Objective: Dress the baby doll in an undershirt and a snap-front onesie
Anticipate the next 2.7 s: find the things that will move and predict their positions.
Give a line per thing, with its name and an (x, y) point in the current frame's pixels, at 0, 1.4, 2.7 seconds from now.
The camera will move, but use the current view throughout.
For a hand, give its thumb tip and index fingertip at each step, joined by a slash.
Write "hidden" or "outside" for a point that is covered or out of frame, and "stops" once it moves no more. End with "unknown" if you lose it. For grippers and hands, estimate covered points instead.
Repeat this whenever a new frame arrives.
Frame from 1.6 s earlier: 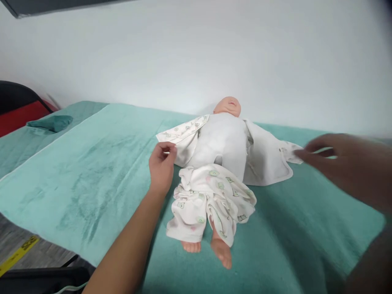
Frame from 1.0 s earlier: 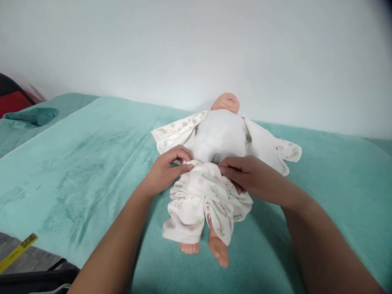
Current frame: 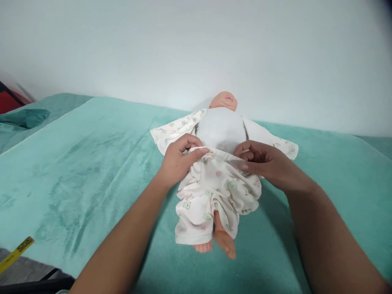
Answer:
white printed baby pants: (216, 188) (223, 178) (219, 178)
baby doll: (222, 123) (221, 102) (223, 98)
left hand: (209, 149)/(202, 151) (209, 120)/(202, 126) (203, 138)/(196, 137)
right hand: (236, 165)/(236, 160) (240, 125)/(243, 129) (236, 140)/(231, 134)

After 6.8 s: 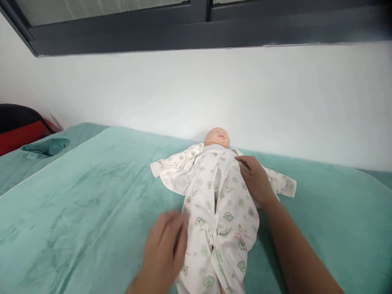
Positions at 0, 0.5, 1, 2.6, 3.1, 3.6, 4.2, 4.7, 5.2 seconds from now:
white printed baby pants: (217, 214) (217, 208) (216, 215) (214, 230) (209, 234) (209, 234) (209, 234) (207, 246) (211, 253)
white printed snap-front baby top: (179, 169) (179, 169) (179, 169) (179, 169) (185, 172) (195, 182) (208, 189) (211, 190) (206, 188)
baby doll: (217, 139) (217, 139) (215, 140) (208, 144) (216, 140) stops
left hand: (189, 209)/(196, 197) (199, 158)/(199, 162) (196, 154)/(196, 157) (196, 209)/(198, 210) (173, 179)/(171, 172) (180, 178)/(178, 182) (180, 185)/(190, 182) (180, 174)/(183, 176) (180, 171)/(183, 173)
right hand: (240, 166)/(235, 160) (236, 163)/(235, 166) (236, 159)/(238, 160) (238, 228)/(241, 226) (268, 194)/(274, 196) (271, 186)/(275, 191) (249, 242)/(256, 257) outside/(229, 286) outside

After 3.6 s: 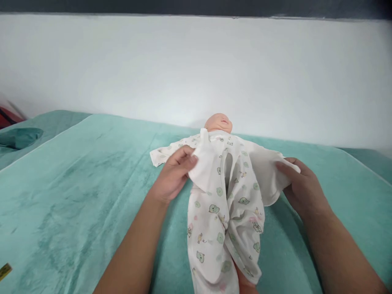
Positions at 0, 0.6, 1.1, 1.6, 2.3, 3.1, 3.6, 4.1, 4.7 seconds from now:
white printed baby pants: (225, 212) (225, 212) (218, 225) (220, 231) stops
white printed snap-front baby top: (205, 163) (229, 166) (227, 169) (220, 168) stops
left hand: (198, 156)/(192, 162) (198, 163)/(208, 159) (193, 154)/(197, 156) (191, 152)/(194, 154) (207, 154)/(209, 144) (216, 133)/(215, 136) (217, 132)/(216, 135) (220, 130)/(222, 132) (219, 134)/(220, 128)
right hand: (277, 162)/(279, 166) (268, 212)/(274, 224) (256, 268)/(248, 254) outside (228, 139)/(232, 146) (229, 137)/(228, 137) (227, 138)/(225, 135) (226, 135)/(224, 134) (220, 138)/(219, 140)

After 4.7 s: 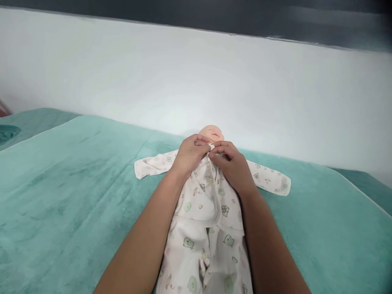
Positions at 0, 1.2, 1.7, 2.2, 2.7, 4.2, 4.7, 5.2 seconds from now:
white printed snap-front baby top: (208, 188) (209, 186) (214, 193) (214, 191) (216, 193) (217, 191) (220, 189) (216, 183)
left hand: (211, 150)/(211, 143) (210, 148)/(210, 147) (214, 162)/(213, 162) (215, 158)/(216, 161) (220, 161)/(214, 161) (212, 162)/(212, 157) (216, 172)/(213, 185) (211, 181)/(207, 190)
right hand: (211, 155)/(210, 156) (219, 150)/(217, 151) (220, 161)/(228, 172) (219, 160)/(218, 161) (216, 173)/(216, 168) (222, 158)/(221, 159) (219, 181)/(240, 188) (226, 183)/(237, 189)

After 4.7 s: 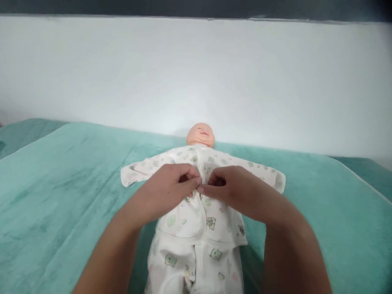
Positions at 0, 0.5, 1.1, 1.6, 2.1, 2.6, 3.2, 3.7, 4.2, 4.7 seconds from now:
left hand: (198, 181)/(195, 195) (192, 191)/(188, 202) (201, 184)/(200, 191) (202, 184)/(198, 191) (203, 186)/(200, 186) (202, 189)/(199, 185) (204, 192)/(197, 189) (202, 197)/(190, 201) (189, 199)/(184, 200) (194, 198)/(186, 205)
right hand: (202, 189)/(225, 196) (210, 191)/(221, 197) (201, 184)/(213, 199) (202, 184)/(210, 198) (203, 184)/(212, 201) (205, 193)/(204, 194) (204, 197)/(205, 197) (201, 193)/(209, 199) (203, 192)/(210, 197) (203, 193)/(206, 196)

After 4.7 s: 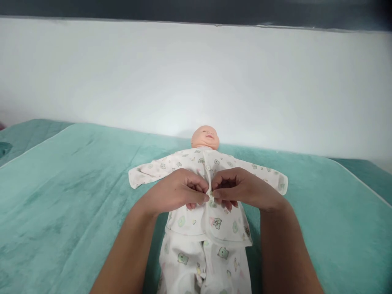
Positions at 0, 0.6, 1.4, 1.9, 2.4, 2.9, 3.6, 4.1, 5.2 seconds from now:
left hand: (206, 200)/(198, 207) (208, 198)/(198, 205) (202, 196)/(194, 210) (191, 190)/(169, 197) (184, 188)/(168, 198) (183, 184)/(173, 197) (177, 190)/(164, 203) (178, 224)/(173, 231) (136, 181)/(140, 173)
right hand: (213, 196)/(216, 198) (212, 196)/(215, 197) (220, 175)/(223, 182) (220, 156)/(216, 156) (207, 162)/(201, 153) (205, 160)/(202, 151) stops

